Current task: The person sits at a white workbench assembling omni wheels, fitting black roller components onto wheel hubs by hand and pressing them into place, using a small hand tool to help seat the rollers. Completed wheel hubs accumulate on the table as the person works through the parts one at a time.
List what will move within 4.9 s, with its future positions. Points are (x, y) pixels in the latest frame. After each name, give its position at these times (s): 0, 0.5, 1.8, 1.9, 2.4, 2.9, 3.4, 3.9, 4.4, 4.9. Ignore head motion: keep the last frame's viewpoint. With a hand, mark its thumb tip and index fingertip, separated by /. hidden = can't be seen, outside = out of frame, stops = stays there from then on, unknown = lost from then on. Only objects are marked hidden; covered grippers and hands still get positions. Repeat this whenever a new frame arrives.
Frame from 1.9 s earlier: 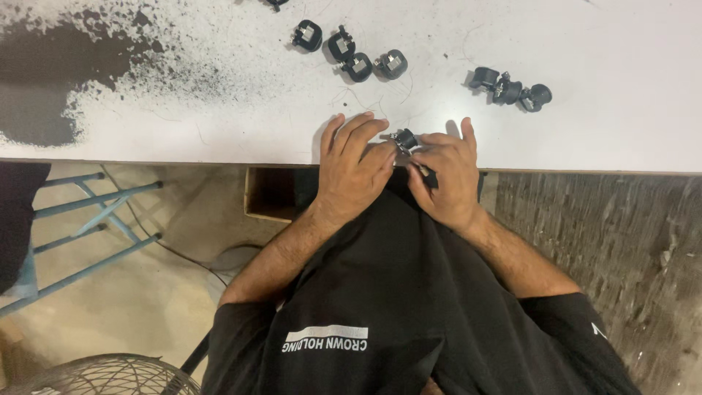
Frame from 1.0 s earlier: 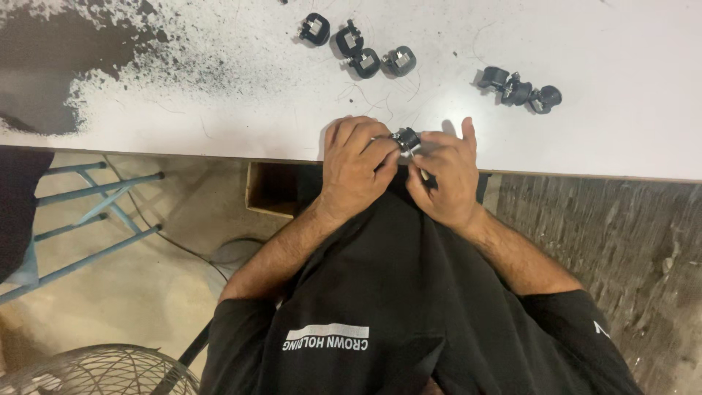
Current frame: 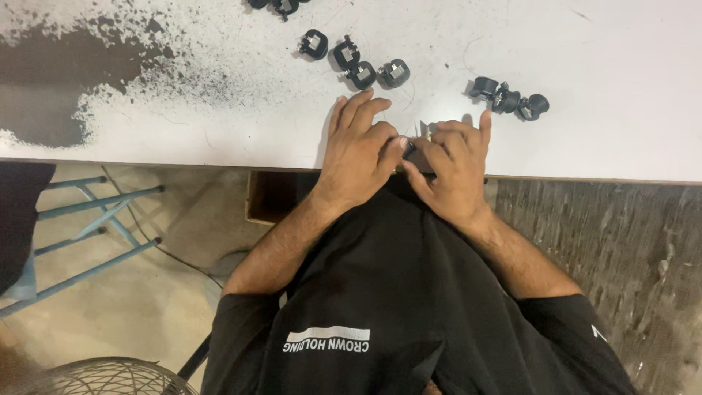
black ring-shaped wheel part: (408, 146) (400, 150) (407, 153) (407, 156) (415, 152) (474, 98) stops
black ring-shaped wheel part: (395, 72) (395, 72) (395, 72) (395, 72) (395, 72) (404, 99) (407, 157) (407, 151) (413, 150) (413, 148)
small pointed hand tool: (426, 134) (423, 139) (427, 169) (421, 182) (430, 183) (452, 136) (430, 136) (436, 135) (430, 178) (427, 180)
left hand: (400, 143)/(392, 138) (381, 161)/(381, 157) (392, 161)/(383, 159) (393, 163)/(385, 161) (404, 164)/(397, 157) (408, 110)/(404, 83) (403, 164)/(413, 147) (393, 172)/(390, 159) (398, 165)/(398, 158) (406, 162)/(404, 160)
right hand: (406, 168)/(417, 141) (401, 168)/(413, 147) (415, 172)/(418, 162) (412, 178)/(419, 168) (420, 169)/(423, 160) (455, 153)/(444, 144) (411, 170)/(420, 146) (415, 168)/(425, 149) (420, 173)/(424, 169) (417, 174)/(422, 170)

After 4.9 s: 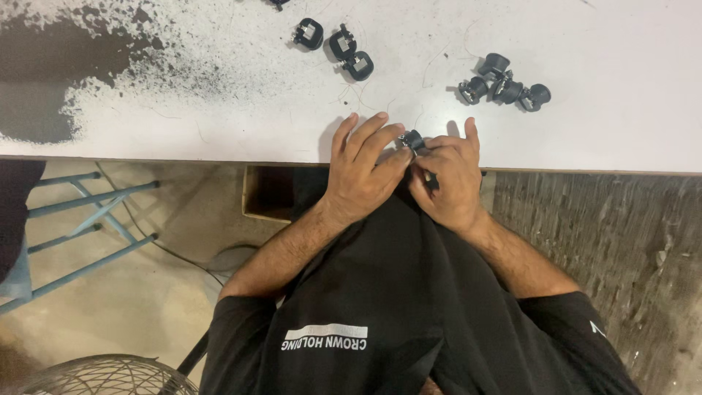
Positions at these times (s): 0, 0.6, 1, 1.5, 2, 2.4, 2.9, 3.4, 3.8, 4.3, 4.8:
black ring-shaped wheel part: (411, 142) (411, 142) (413, 143) (413, 141) (411, 147) (411, 147) (419, 150) (421, 150) (435, 125) (462, 100) (462, 100)
black ring-shaped wheel part: (341, 44) (341, 44) (341, 44) (341, 44) (341, 44) (341, 44) (341, 44) (341, 44) (341, 44) (370, 88) (401, 137)
small pointed hand tool: (426, 173) (420, 177) (426, 177) (434, 124) (430, 130) (429, 129) (433, 175) (435, 173) (454, 152) (442, 134) (422, 122)
left hand: (404, 155)/(402, 153) (397, 154)/(396, 147) (395, 157)/(396, 150) (397, 150)/(399, 139) (392, 156)/(391, 152) (397, 152)/(394, 143) (407, 155)/(398, 152) (410, 155)/(401, 152) (403, 132)/(391, 128) (386, 98)/(370, 79) (403, 149)/(396, 141)
right hand: (415, 168)/(420, 163) (414, 171)/(419, 172) (419, 163)/(419, 163) (416, 155)/(423, 133) (410, 162)/(422, 142) (410, 163)/(420, 141) (425, 168)/(435, 160) (427, 166)/(433, 160) (446, 144)/(451, 136) (442, 153)/(430, 143) (402, 155)/(411, 131)

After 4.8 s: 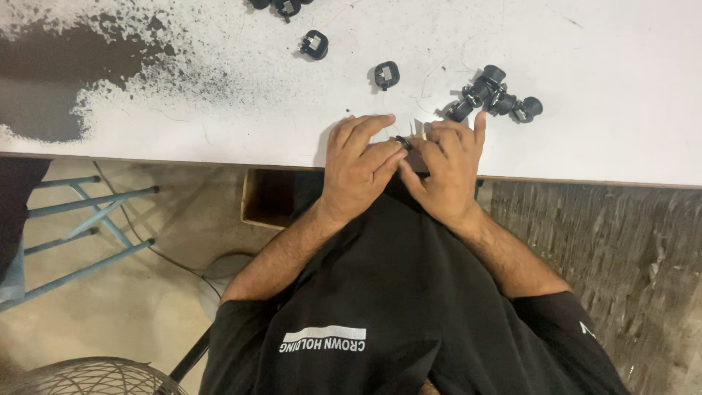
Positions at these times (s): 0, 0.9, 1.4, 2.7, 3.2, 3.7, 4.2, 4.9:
black ring-shaped wheel part: (400, 144) (395, 151) (393, 151) (391, 149) (391, 156) (393, 153) (397, 156) (461, 116)
small pointed hand tool: (420, 132) (414, 177) (411, 180) (412, 134) (408, 139) (419, 141) (414, 182) (425, 154)
left hand: (401, 157)/(395, 148) (380, 163)/(379, 162) (384, 162)/(379, 160) (377, 160)/(373, 156) (384, 168)/(382, 163) (378, 164)/(371, 160) (387, 167)/(381, 163) (404, 79)/(375, 63)
right hand: (400, 163)/(410, 139) (405, 175)/(408, 168) (402, 175)/(406, 170) (397, 166)/(406, 145) (395, 170)/(404, 152) (407, 169)/(410, 156) (403, 177)/(409, 171) (426, 158)/(429, 148)

